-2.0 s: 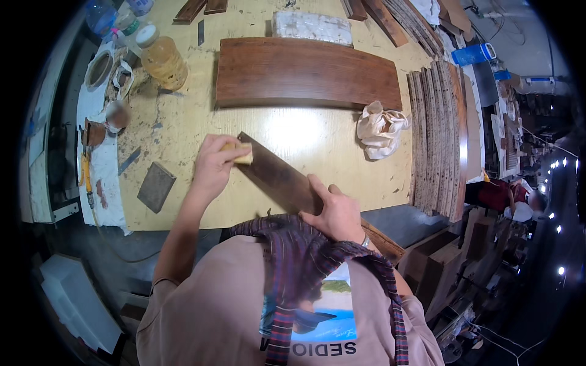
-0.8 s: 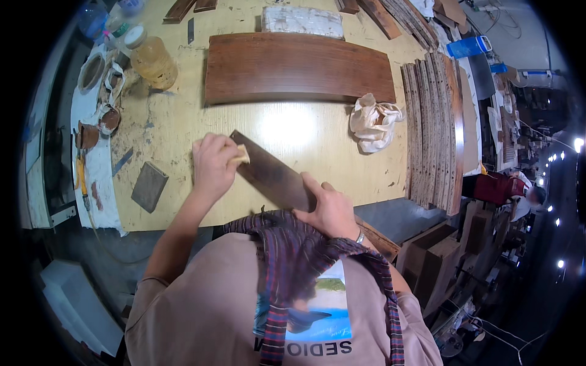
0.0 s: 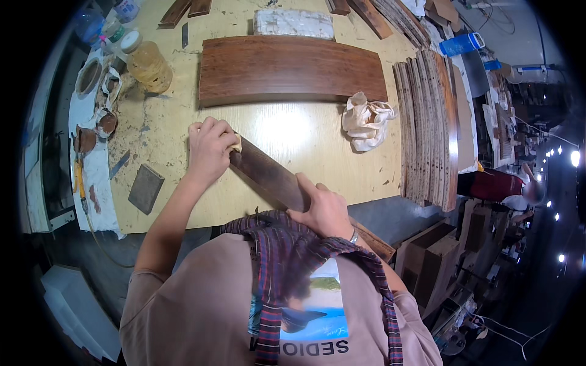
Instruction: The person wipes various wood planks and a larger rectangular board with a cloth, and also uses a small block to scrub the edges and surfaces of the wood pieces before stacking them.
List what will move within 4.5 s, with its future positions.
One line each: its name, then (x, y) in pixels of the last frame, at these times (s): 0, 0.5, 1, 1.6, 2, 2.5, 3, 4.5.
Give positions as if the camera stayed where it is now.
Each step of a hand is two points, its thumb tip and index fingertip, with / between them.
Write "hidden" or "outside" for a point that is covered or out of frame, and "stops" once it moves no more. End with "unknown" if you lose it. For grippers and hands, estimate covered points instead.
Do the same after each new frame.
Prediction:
small yellow scrubbing block: (235, 144) (237, 155) (144, 146) stops
stained white cloth: (366, 122) (366, 122) (366, 122) (369, 108) (335, 114) (297, 134) (271, 144) (268, 168)
narrow brown wood plank: (293, 191) (295, 192) (296, 168) (378, 181) (368, 183) (336, 195) (323, 202) (425, 118)
left hand: (232, 147)/(235, 146) (231, 158)/(239, 157) (175, 139)/(171, 121) (369, 144)/(386, 126) (324, 125)/(330, 118) (312, 124)/(309, 106) (285, 116)/(281, 103) (268, 171)/(282, 154)
right hand: (293, 214)/(299, 177) (294, 212)/(301, 174) (304, 200)/(317, 163) (360, 212)/(392, 193) (352, 212)/(384, 190) (325, 221)/(352, 187) (320, 228)/(340, 194) (456, 105)/(426, 85)

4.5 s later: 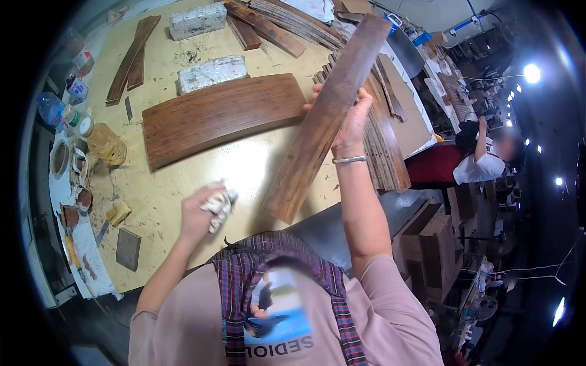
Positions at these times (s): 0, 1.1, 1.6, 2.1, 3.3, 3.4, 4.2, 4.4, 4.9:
small yellow scrubbing block: (118, 212) (118, 212) (118, 212) (118, 212) (121, 210) (119, 209) (246, 209) (221, 114) (234, 185)
stained white cloth: (218, 206) (231, 184) (230, 181) (230, 179) (199, 145) stops
narrow brown wood plank: (328, 114) (384, 101) (382, 111) stops
narrow brown wood plank: hidden (236, 137) (236, 137) (237, 157) (246, 177) (242, 172) (255, 144) (260, 115) (304, 101)
left hand: (220, 209)/(226, 190) (233, 206)/(241, 193) (234, 207)/(239, 194) (233, 205)/(239, 193) (122, 218)/(113, 202) (122, 215)/(113, 200) (244, 201)/(243, 181) (231, 132)/(226, 106) (243, 205)/(238, 177)
right hand: (362, 90)/(325, 84) (372, 104)/(384, 100) (270, 137)/(273, 117) (273, 151)/(279, 145) (307, 230)/(314, 228) (301, 226)/(308, 224) (291, 196)/(300, 198) (282, 159)/(292, 166) (303, 100)/(292, 113)

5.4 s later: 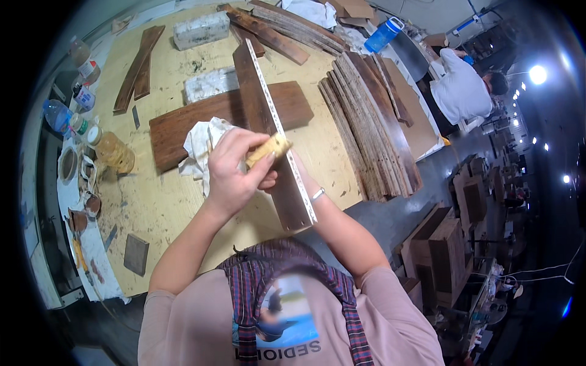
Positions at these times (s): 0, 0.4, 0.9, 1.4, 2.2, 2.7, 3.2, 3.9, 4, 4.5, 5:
small yellow scrubbing block: (268, 149) (293, 186) (190, 84) (169, 136) (154, 197) stops
stained white cloth: (203, 149) (203, 149) (203, 149) (203, 149) (219, 144) (290, 170) (268, 152) (203, 135) (197, 134) (228, 186) (229, 187)
narrow brown wood plank: (270, 133) (271, 139) (265, 176) (260, 193) (314, 134) (294, 128) (272, 162) (267, 188) (272, 180) (402, 99) (392, 115)
left hand: (272, 164)/(269, 146) (285, 202)/(290, 187) (196, 95)/(193, 81) (163, 160)/(155, 143) (242, 162)/(237, 146) (283, 196)/(295, 185) (275, 165)/(288, 145) (207, 122)/(208, 118) (195, 122)/(198, 119) (232, 191)/(227, 183) (233, 198)/(227, 186)
right hand: (275, 144)/(256, 154) (273, 163)/(264, 177) (289, 207)/(289, 223) (291, 228)/(294, 246) (313, 150)/(308, 141) (303, 147)/(299, 158) (300, 165)/(298, 170) (278, 228)/(296, 198) (289, 223)/(306, 190) (401, 123)/(406, 117) (351, 118)/(358, 107)

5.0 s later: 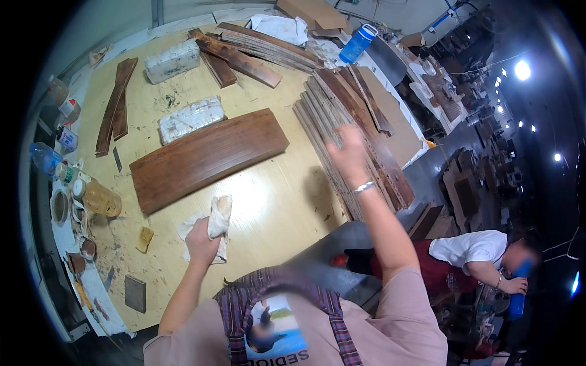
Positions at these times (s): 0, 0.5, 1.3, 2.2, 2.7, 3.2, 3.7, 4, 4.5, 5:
small yellow scrubbing block: (145, 239) (145, 239) (145, 239) (145, 239) (145, 239) (145, 239) (145, 239) (145, 239) (145, 239) (163, 216)
stained white cloth: (213, 226) (212, 225) (189, 220) (310, 234) (197, 210) (170, 227) (204, 203) (220, 198) (197, 194) (197, 194)
narrow brown wood plank: (218, 176) (216, 176) (265, 223) (231, 233) (294, 243) (278, 247) (293, 226) (281, 235) (334, 202) (239, 186)
left hand: (220, 232)/(212, 221) (220, 233)/(213, 219) (182, 207)/(184, 197) (331, 251)/(349, 230) (244, 214)/(241, 184) (247, 234)/(222, 223) (173, 209)/(166, 197) (211, 230)/(185, 202) (168, 221)/(155, 205) (167, 223)/(155, 205)
right hand: (328, 143)/(334, 131) (271, 160)/(286, 147) (346, 214)/(352, 223) (348, 238)/(370, 237) (332, 254)/(359, 246) (335, 262)/(349, 255) (314, 245)/(317, 243) (310, 245)/(322, 241) (375, 228)/(378, 227) (267, 209)/(267, 207)

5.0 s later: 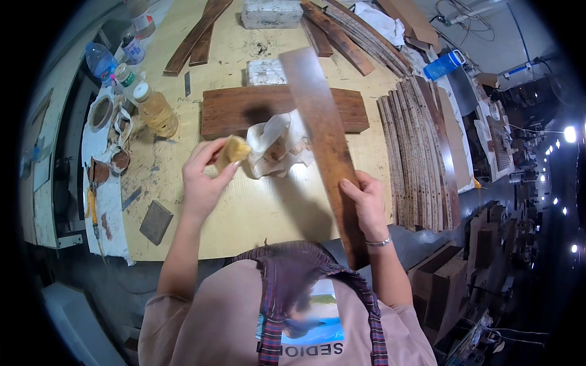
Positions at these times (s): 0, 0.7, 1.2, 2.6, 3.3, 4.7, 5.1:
small yellow scrubbing block: (233, 153) (326, 216) (303, 237) (371, 248) (333, 135) (322, 194) (257, 161)
stained white cloth: (277, 145) (277, 145) (277, 145) (277, 145) (277, 145) (277, 145) (264, 135)
narrow brown wood plank: (328, 151) (350, 137) (378, 131) (355, 146) (337, 182) (416, 167) (385, 159)
left hand: (233, 162)/(226, 139) (321, 223)/(330, 202) (298, 241)/(308, 223) (361, 258)/(378, 233) (331, 144)/(334, 123) (314, 200)/(330, 188) (253, 167)/(257, 159)
right hand: (341, 183)/(340, 182) (356, 140)/(352, 145) (386, 123)/(380, 119) (350, 131)/(334, 130) (331, 173)/(311, 175) (412, 159)/(415, 160) (378, 170)/(389, 162)

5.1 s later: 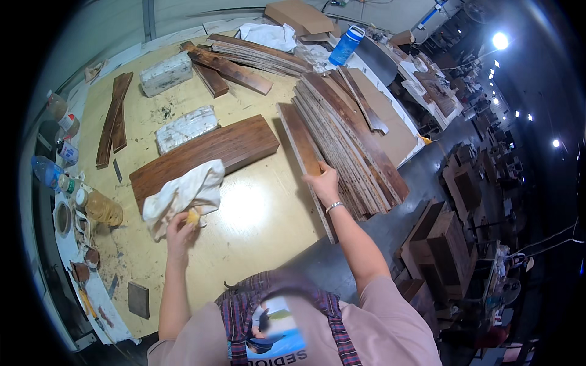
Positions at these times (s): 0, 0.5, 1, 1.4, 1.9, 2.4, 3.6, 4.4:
small yellow scrubbing block: (192, 218) (174, 242) (150, 245) (159, 235) (152, 189) (271, 261) (215, 188) (283, 255)
stained white cloth: (183, 196) (142, 239) stops
narrow brown wood plank: (224, 167) (211, 176) (210, 192) (210, 209) (225, 209) (239, 171) (238, 199) (252, 172)
left hand: (192, 224)/(193, 216) (177, 247)/(170, 236) (150, 246)/(148, 236) (157, 237)/(157, 225) (155, 195)/(145, 182) (274, 267)/(272, 250) (218, 195)/(210, 179) (280, 258)/(280, 241)
right hand: (305, 179)/(315, 165) (271, 160)/(278, 141) (267, 182)/(274, 175) (226, 214)/(226, 202) (271, 227)/(273, 230) (264, 188)/(258, 193) (268, 217)/(273, 226) (251, 172)/(237, 174)

